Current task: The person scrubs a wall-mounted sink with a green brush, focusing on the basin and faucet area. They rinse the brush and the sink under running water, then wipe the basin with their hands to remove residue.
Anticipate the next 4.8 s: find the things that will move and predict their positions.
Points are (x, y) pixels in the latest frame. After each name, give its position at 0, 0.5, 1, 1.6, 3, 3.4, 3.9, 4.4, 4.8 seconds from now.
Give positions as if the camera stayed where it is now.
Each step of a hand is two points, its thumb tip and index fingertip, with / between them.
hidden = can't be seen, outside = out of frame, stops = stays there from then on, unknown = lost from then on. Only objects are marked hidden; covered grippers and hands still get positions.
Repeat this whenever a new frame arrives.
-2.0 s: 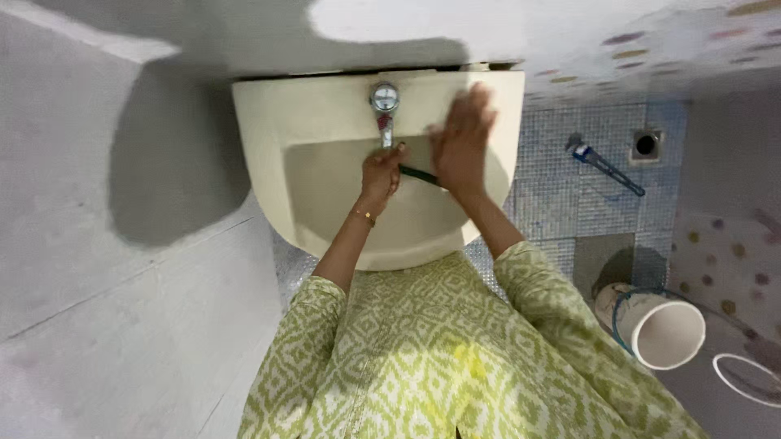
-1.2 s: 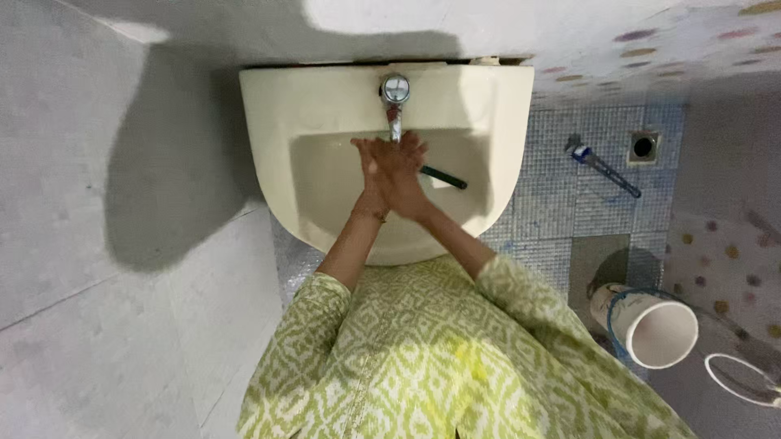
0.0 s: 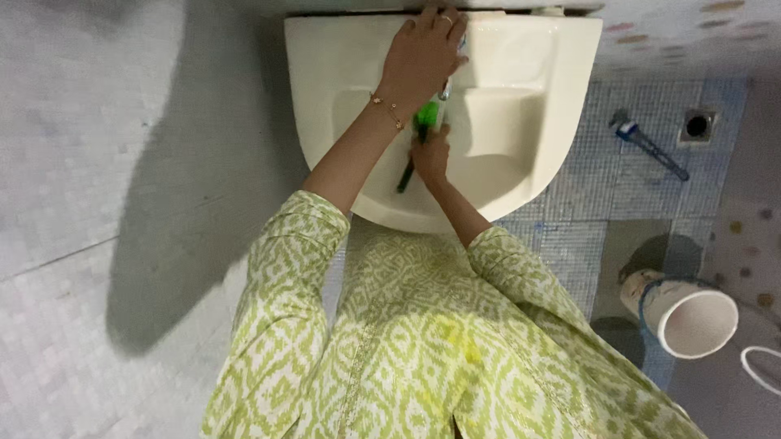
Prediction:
green scrub brush: (419, 144) (462, 136) (525, 154) (544, 167) (414, 199) (473, 128) (470, 90) stops
chrome faucet knob: (449, 27) (458, 25) hidden hidden hidden outside stops
left hand: (463, 58)/(458, 12) (469, 62)/(465, 18) (468, 49)/(458, 23) (462, 87)/(456, 70) (354, 166)/(315, 151) (354, 153)/(313, 139) (422, 115)/(412, 94) (463, 53)/(462, 75) (425, 67)/(426, 74)
right hand: (418, 137)/(436, 128) (455, 135)/(457, 133) (514, 163)/(518, 156) (531, 179)/(537, 175) (415, 194)/(402, 179) (455, 132)/(459, 135) (446, 81)/(443, 76) (481, 6)/outside (439, 71)/(433, 79)

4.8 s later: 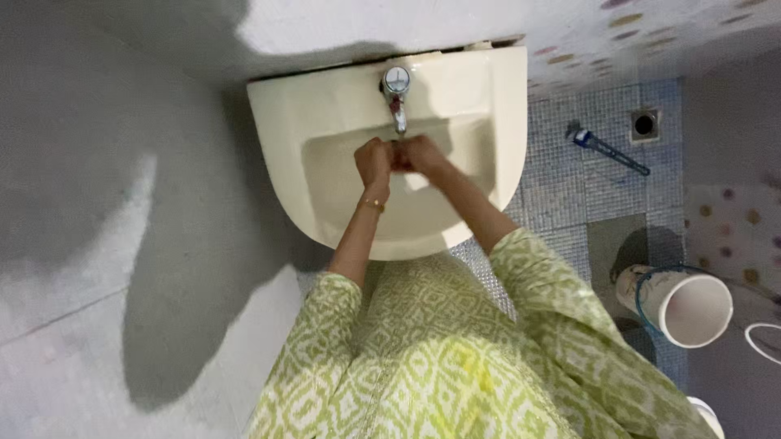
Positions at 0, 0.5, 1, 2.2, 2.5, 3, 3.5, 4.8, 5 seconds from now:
left hand: (383, 146)/(384, 154) (388, 132)/(403, 132) (385, 139)/(394, 143) (375, 184)/(372, 158) (345, 155)/(353, 152) (404, 143)/(400, 167) (348, 177)/(343, 193) (411, 136)/(413, 154) (416, 142)/(410, 167)
right hand: (396, 147)/(392, 155) (400, 141)/(393, 132) (390, 156)/(385, 152) (402, 187)/(393, 176) (376, 147)/(369, 153) (473, 185)/(473, 174) (387, 174)/(386, 181) (428, 122)/(410, 108) (433, 131)/(422, 125)

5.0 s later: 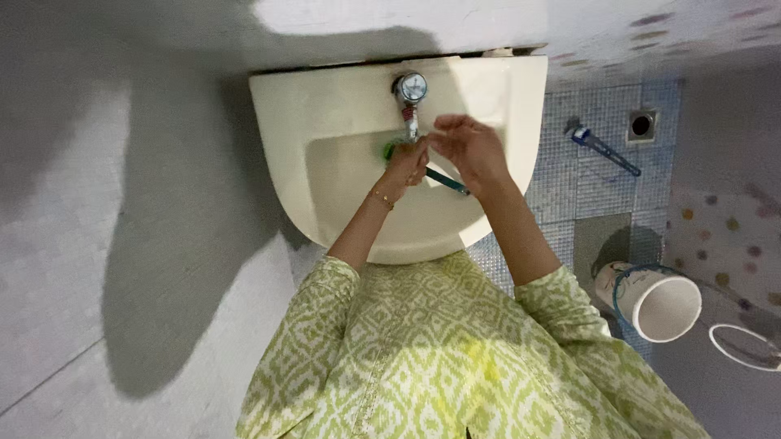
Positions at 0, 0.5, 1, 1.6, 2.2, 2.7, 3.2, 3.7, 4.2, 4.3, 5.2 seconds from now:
green scrub brush: (428, 172) (428, 172) (428, 172) (428, 172) (428, 172) (447, 167) (551, 229) (545, 361) (545, 369) (550, 362) (597, 163)
chrome faucet knob: (411, 87) (411, 87) (411, 87) (416, 70) (423, 71) (454, 115) stops
left hand: (429, 137)/(421, 161) (378, 140)/(378, 157) (411, 127)/(424, 144) (415, 143)/(414, 134) (378, 173)/(381, 163) (328, 201)/(333, 192) (351, 278)/(352, 284) (359, 304)/(354, 307) (372, 277)/(365, 279) (386, 270)/(379, 272) (498, 238)/(491, 231)
right hand: (449, 128)/(437, 120) (399, 140)/(395, 139) (427, 91)/(418, 76) (400, 66)/(413, 73) (403, 59)/(415, 55) (434, 165)/(444, 159) (527, 229)/(530, 228) (537, 349)/(530, 348) (535, 361)/(534, 355) (539, 354)/(538, 348) (568, 190)/(577, 172)

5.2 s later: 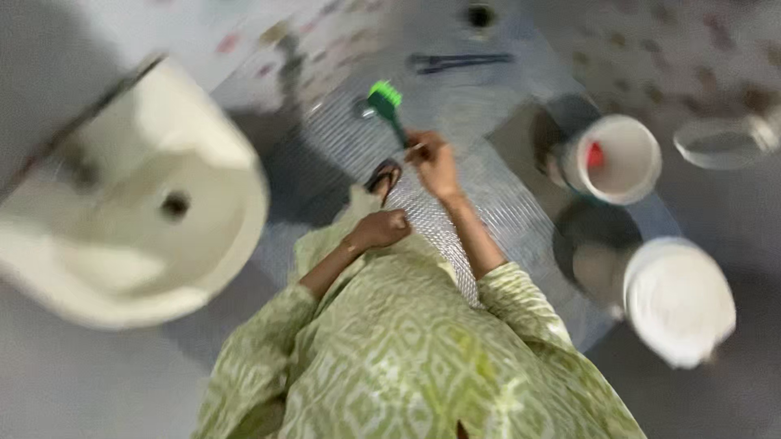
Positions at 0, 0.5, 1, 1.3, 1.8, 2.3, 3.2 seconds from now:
green scrub brush: (399, 126) (216, 140) (230, 163) (225, 150) (214, 153) stops
left hand: (410, 231)/(404, 228) (383, 205)/(385, 200) (356, 205)/(357, 200) (346, 204)/(350, 194) (352, 211)/(356, 204) (390, 238)/(387, 232) (191, 274)/(199, 272)
right hand: (413, 155)/(405, 136) (246, 138)/(230, 133) (253, 152)/(237, 155) (244, 149)/(227, 137) (317, 147)/(304, 132) (417, 266)/(432, 261) (438, 438)/(429, 431)

